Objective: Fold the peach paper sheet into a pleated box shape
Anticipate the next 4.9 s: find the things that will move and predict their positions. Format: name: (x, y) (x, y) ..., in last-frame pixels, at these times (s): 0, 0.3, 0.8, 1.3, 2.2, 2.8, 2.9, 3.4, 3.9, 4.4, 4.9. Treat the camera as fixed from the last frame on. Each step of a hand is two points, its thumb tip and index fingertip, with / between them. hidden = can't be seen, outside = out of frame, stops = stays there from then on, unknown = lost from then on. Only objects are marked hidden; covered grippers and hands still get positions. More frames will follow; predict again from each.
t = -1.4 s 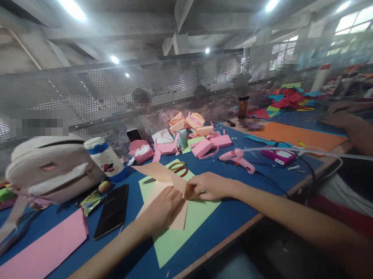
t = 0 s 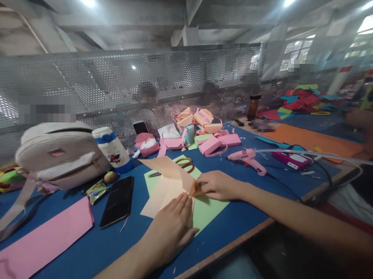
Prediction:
peach paper sheet: (168, 186) (171, 181) (168, 177) (163, 172) (165, 174) (165, 174) (164, 175) (164, 171) (158, 169) (162, 171) (163, 172)
pink hot glue gun: (247, 158) (247, 158) (247, 158) (247, 158) (247, 158) (247, 158) (247, 158) (247, 158) (234, 156) (200, 165) (198, 165)
left hand: (193, 227)/(193, 200) (184, 213)/(195, 200) (171, 204)/(187, 195) (166, 203)/(178, 187) (169, 204)/(176, 188) (168, 206)/(177, 190) (167, 205)/(177, 189) (169, 204)/(176, 186) (160, 194)/(172, 180) stops
right hand: (201, 194)/(198, 197) (197, 196)/(194, 194) (190, 192)/(191, 191) (182, 179)/(183, 184) (186, 175)/(189, 174) (186, 180)/(189, 175) (186, 178)/(188, 174) (259, 167)/(261, 165) (235, 163)/(233, 165) (202, 170)/(205, 178) (200, 170)/(205, 179)

